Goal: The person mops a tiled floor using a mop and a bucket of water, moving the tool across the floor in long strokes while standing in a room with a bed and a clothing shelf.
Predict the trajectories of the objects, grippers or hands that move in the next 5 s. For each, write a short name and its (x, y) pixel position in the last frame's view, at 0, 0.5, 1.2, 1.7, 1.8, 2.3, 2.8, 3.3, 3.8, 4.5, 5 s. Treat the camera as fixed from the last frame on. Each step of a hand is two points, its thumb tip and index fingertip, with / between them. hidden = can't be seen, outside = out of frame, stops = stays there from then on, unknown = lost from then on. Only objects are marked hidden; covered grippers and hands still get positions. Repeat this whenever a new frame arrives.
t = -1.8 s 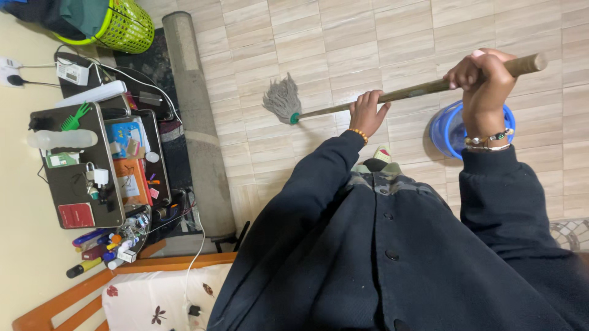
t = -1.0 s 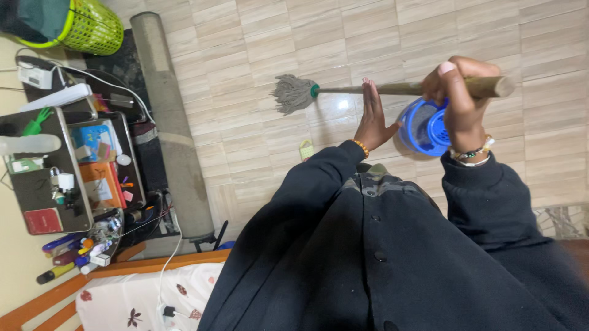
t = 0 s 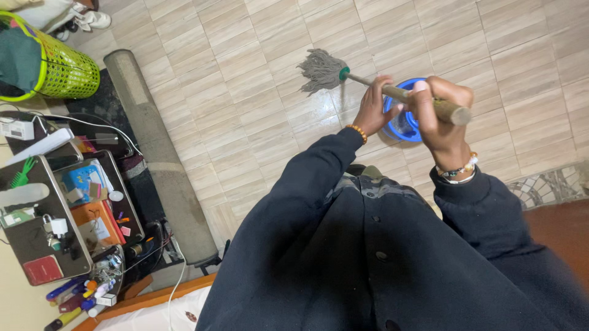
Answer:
string mop with wooden handle: (390, 90) (384, 115) (341, 136) (303, 145) (297, 145) (299, 143) (334, 137) (367, 135) (400, 124) (406, 135) (388, 153)
left hand: (400, 107)/(390, 80) (391, 120)/(388, 113) (349, 136)/(345, 134) (312, 141)/(309, 141) (307, 140)/(303, 139) (302, 138)/(299, 136) (340, 136)/(330, 127) (372, 126)/(356, 111) (402, 116)/(388, 96) (410, 131)/(404, 125) (391, 150)/(385, 148)
right hand: (419, 84)/(412, 100) (460, 104)/(443, 118) (391, 141)/(384, 148) (338, 154)/(331, 161) (330, 154)/(324, 160) (328, 145)/(324, 154) (381, 122)/(386, 138) (416, 143)/(423, 160) (442, 141)/(440, 155) (470, 129)/(455, 153) (472, 161)/(452, 166)

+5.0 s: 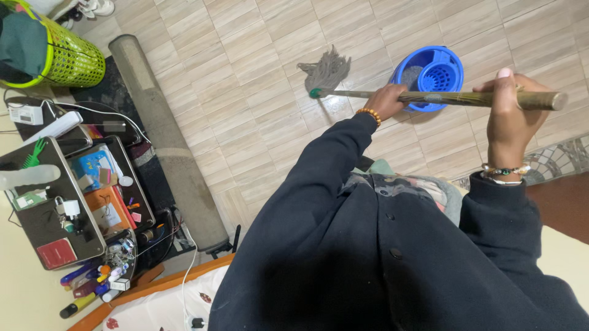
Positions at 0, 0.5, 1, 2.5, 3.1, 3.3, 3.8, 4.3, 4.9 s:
string mop with wooden handle: (407, 97) (372, 111) (336, 122) (352, 126) (403, 111) (424, 106) (452, 105) (448, 125) (408, 139)
left hand: (407, 101)/(401, 99) (374, 114)/(371, 111) (340, 123)/(336, 119) (359, 127)/(347, 116) (404, 111)/(392, 88) (421, 106)/(410, 83) (449, 109)/(443, 98) (448, 126)/(447, 120) (410, 137)/(406, 136)
right hand: (505, 76)/(482, 89) (454, 99)/(439, 109) (397, 109)/(388, 120) (404, 110)/(417, 135) (467, 107)/(475, 136) (486, 106)/(489, 134) (534, 97)/(529, 100) (570, 105)/(545, 123) (515, 130)/(495, 143)

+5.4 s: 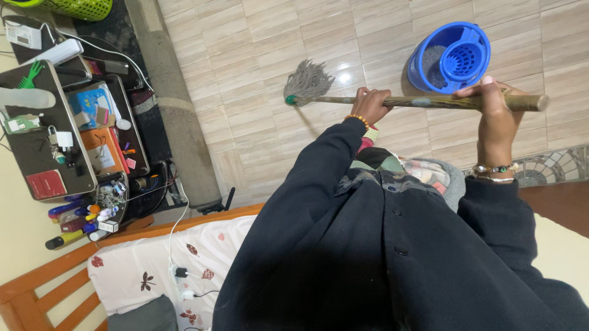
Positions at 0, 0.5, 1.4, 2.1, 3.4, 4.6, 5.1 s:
string mop with wooden handle: (393, 101) (368, 101) (401, 90) (453, 85) (385, 36) (345, 71) (350, 56)
left hand: (391, 105)/(388, 103) (366, 104)/(363, 103) (396, 96)/(388, 89) (443, 90)/(439, 81) (434, 12)/(416, 45) (268, 48)/(279, 74) (74, 119)/(141, 114)
right hand: (488, 81)/(473, 86) (440, 75)/(428, 85) (488, 40)/(493, 72) (546, 54)/(527, 92) (378, 66)/(380, 54) (363, 74)/(361, 72) (360, 51)/(365, 57)

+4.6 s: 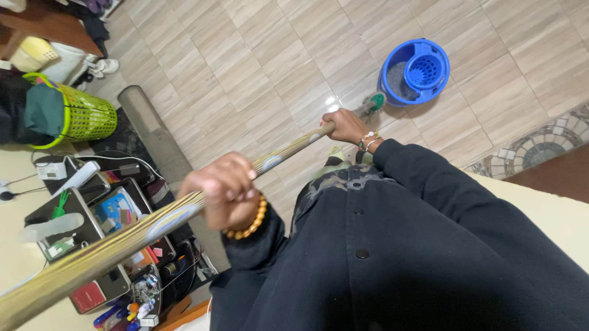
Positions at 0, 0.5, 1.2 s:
string mop with wooden handle: (299, 144) (292, 140) (329, 87)
left hand: (208, 185)/(225, 194) (77, 294)/(126, 267) (119, 183)/(144, 169)
right hand: (326, 127)/(324, 126) (311, 117)/(317, 121) (342, 67)/(351, 80)

